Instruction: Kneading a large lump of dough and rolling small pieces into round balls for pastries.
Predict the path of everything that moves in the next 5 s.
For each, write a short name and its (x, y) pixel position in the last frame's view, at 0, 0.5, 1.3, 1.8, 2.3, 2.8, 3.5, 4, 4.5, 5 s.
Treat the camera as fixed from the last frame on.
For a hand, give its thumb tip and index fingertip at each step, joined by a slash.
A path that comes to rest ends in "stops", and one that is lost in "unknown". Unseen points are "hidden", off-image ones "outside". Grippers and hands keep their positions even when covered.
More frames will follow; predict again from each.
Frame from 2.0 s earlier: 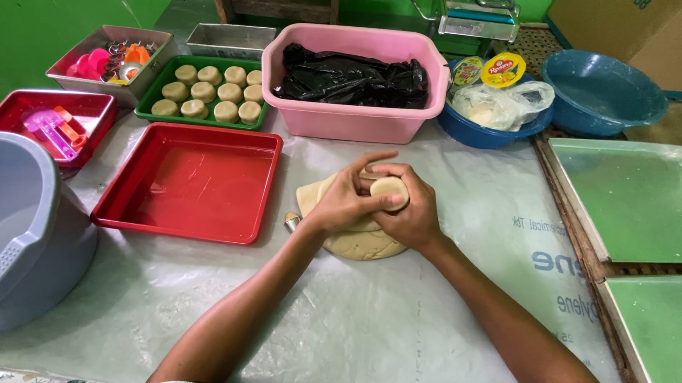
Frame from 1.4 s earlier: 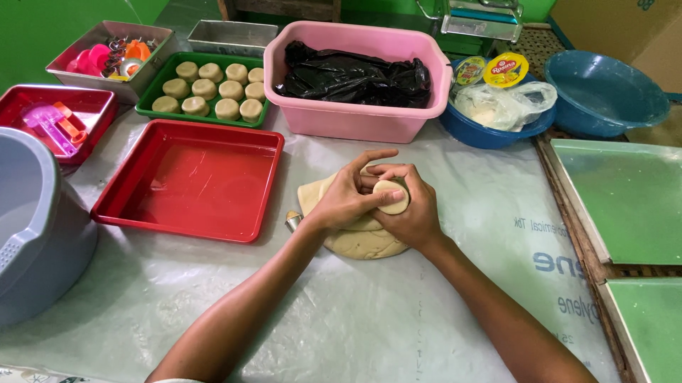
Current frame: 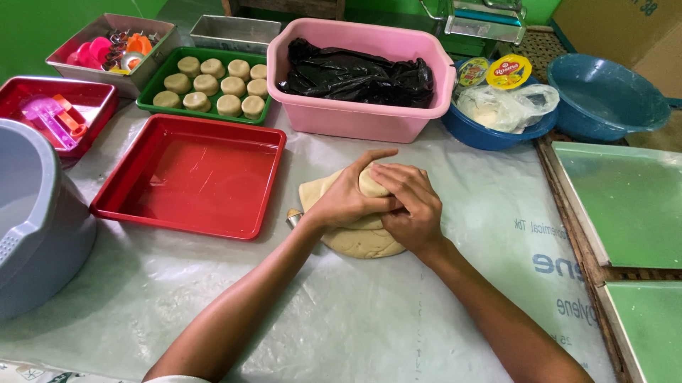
round dough ball: (373, 182) (370, 182) (370, 183) (373, 183) (363, 190) (383, 181) (388, 194) (387, 195) (391, 190) (263, 107)
left hand: (398, 208)/(396, 151) (395, 201)/(393, 147) (388, 201)/(386, 141) (391, 200)/(383, 136) (360, 154)/(377, 137) (395, 188)/(378, 137) (398, 200)/(388, 135) (395, 187)/(385, 134) (391, 191)/(374, 135) (376, 184)/(387, 173)
right hand: (383, 188)/(370, 172) (373, 188)/(366, 171) (366, 189)/(362, 176) (372, 190)/(366, 170) (355, 207)/(369, 158) (372, 190)/(392, 169) (371, 190)/(367, 166) (367, 196)/(368, 176) (387, 199)/(374, 176) (274, 137)/(250, 92)

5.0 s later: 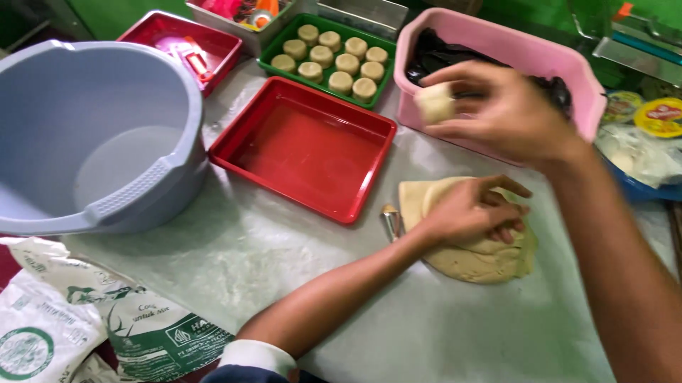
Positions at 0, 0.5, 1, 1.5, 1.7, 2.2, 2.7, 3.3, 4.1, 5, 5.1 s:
round dough ball: (435, 104) (299, 110) (284, 102) stops
large lump of dough: (472, 238) (472, 238) (472, 238) (472, 238) (472, 238) (478, 228) (483, 232) (481, 232) (480, 229) (485, 233) (486, 232)
left hand: (518, 212)/(526, 202) (521, 212)/(514, 206) (491, 233)/(498, 220) (489, 195)/(498, 177) (502, 206)/(523, 192) (582, 252)/(571, 193) (580, 259)/(571, 188) (575, 253)/(562, 186) (576, 253)/(556, 183) (571, 248)/(555, 189) (571, 247)/(555, 190)
right hand: (437, 138)/(426, 85) (297, 124)/(293, 94) (308, 117)/(305, 103) (511, 237)/(516, 207) (536, 245)/(543, 232) (532, 235)/(534, 229) (531, 222)/(537, 236) (545, 212)/(539, 240) (541, 221)/(528, 233) (552, 209)/(533, 241) (557, 208)/(536, 244)

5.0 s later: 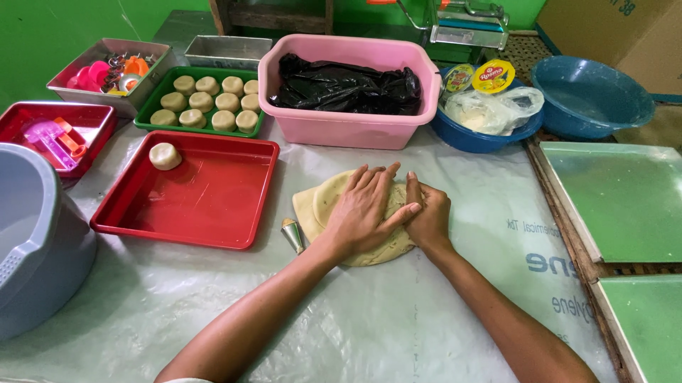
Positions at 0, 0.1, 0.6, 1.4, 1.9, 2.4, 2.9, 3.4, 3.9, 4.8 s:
small dough piece: hidden hidden hidden (429, 192) (423, 198) (438, 190) (446, 184) (375, 189) (361, 192) (356, 177)
left hand: (417, 208)/(397, 163) (416, 207)/(396, 164) (413, 205)/(398, 165) (413, 206)/(398, 165) (414, 207)/(399, 167) (418, 221)/(405, 184) (406, 197)/(401, 176) (404, 192)/(390, 153) (364, 159)/(379, 166) (386, 194)/(372, 151)
right hand: (410, 179)/(407, 210) (412, 177)/(409, 212) (411, 177)/(416, 212) (411, 184)/(420, 199) (400, 193)/(414, 198) (423, 168)/(424, 193) (465, 163)/(452, 165) (376, 203)/(370, 193) (404, 191)/(409, 191) (412, 231)/(417, 234)

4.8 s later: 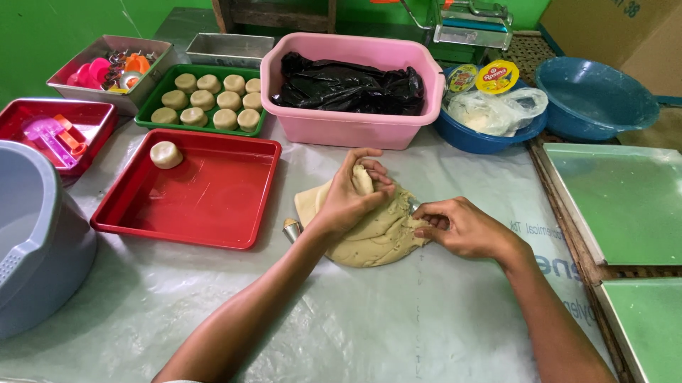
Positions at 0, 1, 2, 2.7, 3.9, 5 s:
small dough piece: (363, 180) (363, 184) (372, 196) (367, 178) (365, 179) (407, 204)
left hand: (393, 196)/(379, 153) (390, 183)/(387, 175) (395, 178)/(388, 201) (398, 188)/(375, 171) (387, 167)/(380, 199) (371, 157)/(406, 149)
right hand: (419, 234)/(424, 237) (447, 214)/(436, 209) (423, 185)/(414, 185) (414, 190)/(409, 200) (419, 187)/(412, 193) (442, 135)/(414, 189)

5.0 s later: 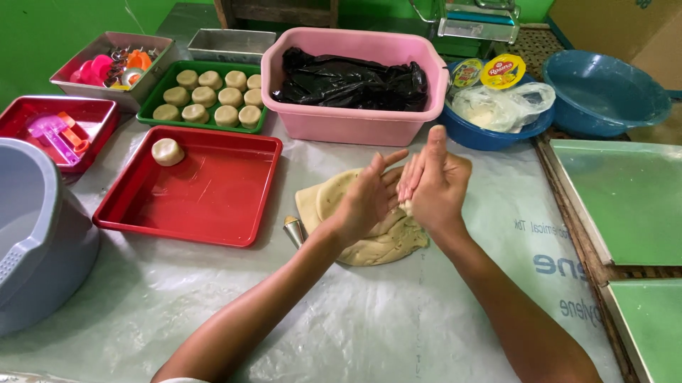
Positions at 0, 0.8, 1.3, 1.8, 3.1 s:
small dough piece: (407, 204) (376, 174) (367, 187) (404, 186) (372, 177)
left hand: (370, 156)/(407, 148) (399, 160)/(402, 162) (368, 150)/(368, 195) (345, 142)/(406, 156) (370, 156)/(392, 154)
right hand: (443, 134)/(414, 189) (408, 172)/(415, 122) (400, 171)/(383, 158) (384, 173)/(387, 150) (368, 184)/(373, 148)

